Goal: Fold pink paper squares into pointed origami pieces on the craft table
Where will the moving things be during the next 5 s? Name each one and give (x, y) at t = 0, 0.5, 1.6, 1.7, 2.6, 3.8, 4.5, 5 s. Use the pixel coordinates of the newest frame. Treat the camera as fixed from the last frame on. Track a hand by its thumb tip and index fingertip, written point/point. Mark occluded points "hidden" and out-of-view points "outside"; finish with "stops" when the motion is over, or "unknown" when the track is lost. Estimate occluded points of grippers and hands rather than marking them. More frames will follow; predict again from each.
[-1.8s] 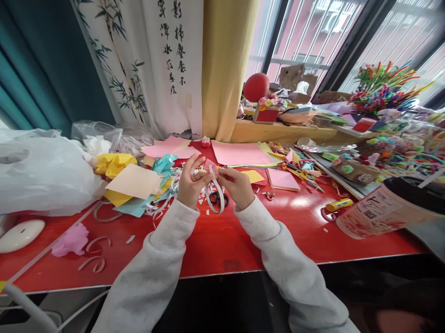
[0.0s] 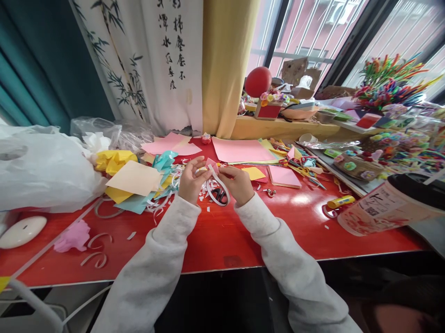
folded pink paper piece: (212, 166) (213, 165) (210, 168) (210, 166) (210, 166) (195, 160) stops
thin white tape roll: (218, 190) (218, 188) (216, 194) (216, 192) (208, 195) hidden hidden hidden
left hand: (212, 171)/(204, 158) (212, 171)/(200, 154) (210, 170)/(202, 159) (210, 170)/(203, 159) (210, 168)/(209, 168) (197, 159)/(194, 158) stops
right hand: (217, 173)/(212, 174) (216, 174)/(214, 178) (215, 174)/(211, 175) (215, 174)/(211, 175) (214, 174)/(214, 170) (211, 174)/(217, 188) (214, 173)/(215, 185) (213, 173)/(215, 185)

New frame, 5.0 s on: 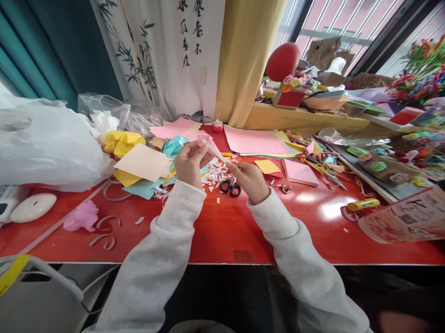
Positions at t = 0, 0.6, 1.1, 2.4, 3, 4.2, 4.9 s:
folded pink paper piece: (208, 144) (212, 143) (208, 147) (229, 190) (228, 189) (228, 179) (223, 186)
thin white tape roll: hidden hidden hidden (249, 145) (251, 146) (230, 152) (239, 168)
black-handled scissors: (230, 185) (230, 185) (230, 185) (230, 185) (230, 185) (237, 187) (245, 185)
left hand: (209, 143)/(205, 144) (209, 143)/(208, 141) (219, 150)/(218, 149) (242, 173)/(239, 172) (239, 165)/(238, 171) (231, 161)/(229, 153) (233, 160)/(229, 159)
right hand: (228, 162)/(227, 175) (228, 162)/(228, 176) (230, 162)/(228, 168) (241, 162)/(243, 165) (240, 162)/(240, 167) (229, 189)/(228, 183) (242, 190)/(248, 182)

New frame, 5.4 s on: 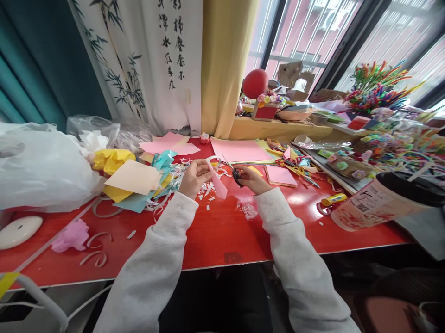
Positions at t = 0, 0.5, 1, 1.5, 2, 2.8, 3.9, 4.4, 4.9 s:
black-handled scissors: (235, 174) (229, 185) (226, 190) (226, 191) (224, 193) (224, 194) (229, 193) (233, 185) (226, 193)
left hand: (215, 172)/(209, 165) (215, 173)/(208, 165) (216, 176)/(213, 160) (217, 178)/(212, 158) (217, 180)/(209, 155) (217, 180)/(210, 154) (214, 179)/(216, 160) (208, 177)/(207, 156) (211, 180)/(209, 156)
right hand: (234, 182)/(231, 170) (225, 188)/(218, 184) (214, 195)/(218, 196) (215, 193)/(224, 199) (213, 196)/(222, 202) (214, 197)/(225, 201) (218, 188)/(216, 199) (221, 183)/(221, 178) (217, 194)/(223, 205)

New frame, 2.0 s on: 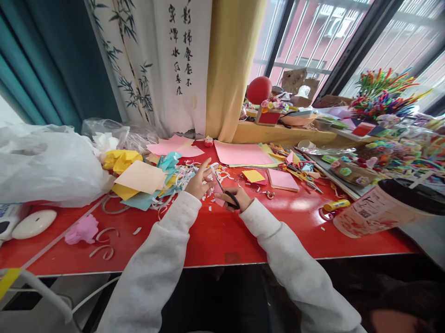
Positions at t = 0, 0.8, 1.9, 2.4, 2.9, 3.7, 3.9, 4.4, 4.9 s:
folded pink paper piece: (218, 191) (218, 190) (225, 194) (215, 190) (217, 192) (221, 200) (222, 200) (221, 201) (209, 211)
black-handled scissors: (227, 194) (226, 195) (231, 194) (236, 187) (228, 194) (227, 194) (227, 194) (226, 194) (233, 195)
left hand: (220, 182)/(213, 157) (220, 182)/(214, 156) (217, 180)/(220, 162) (212, 178)/(212, 158) (214, 181)/(213, 158) (220, 188)/(220, 164) (219, 188)/(220, 163) (217, 189)/(219, 162) (211, 196)/(219, 168)
right hand: (216, 197)/(224, 203) (217, 198)/(227, 202) (221, 189)/(219, 200) (224, 184)/(224, 179) (219, 195)/(225, 206) (218, 194)/(226, 205) (217, 196)/(227, 205) (217, 199)/(227, 205) (222, 199)/(235, 206)

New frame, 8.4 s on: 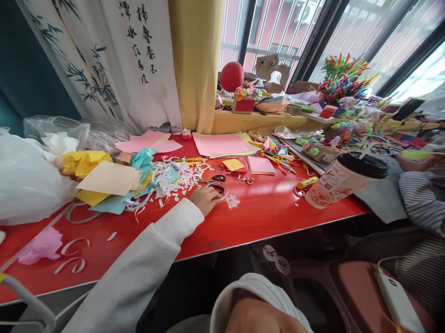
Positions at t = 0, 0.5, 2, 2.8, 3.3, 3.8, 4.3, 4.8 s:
folded pink paper piece: hidden (231, 232) (227, 203) (224, 194) (225, 195) (224, 193) (223, 194) (218, 195)
thin white tape roll: (218, 191) (214, 201) stops
left hand: (223, 200)/(222, 199) (222, 208)/(220, 205) (217, 183)/(221, 186) (218, 186)/(221, 188) (219, 190)/(222, 188) (217, 184)/(220, 187) (218, 188)/(221, 191) (214, 182)/(216, 188)

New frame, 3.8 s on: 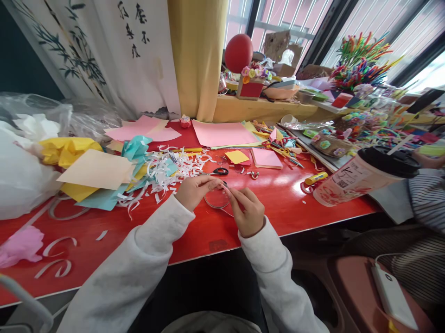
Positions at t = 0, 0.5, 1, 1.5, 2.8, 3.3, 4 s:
folded pink paper piece: (227, 190) (226, 191) (221, 193) (223, 207) (209, 190) (208, 189) (197, 225)
left hand: (220, 180)/(222, 183) (221, 185)/(224, 188) (216, 178)/(219, 184) (207, 179)/(210, 181) (206, 170)/(196, 180) (210, 173)/(199, 187) (201, 210)/(189, 204)
right hand: (230, 196)/(225, 189) (231, 198)/(225, 189) (222, 199)/(217, 194) (220, 194)/(209, 205) (214, 195)/(207, 201) (216, 193)/(210, 201) (230, 202)/(224, 200)

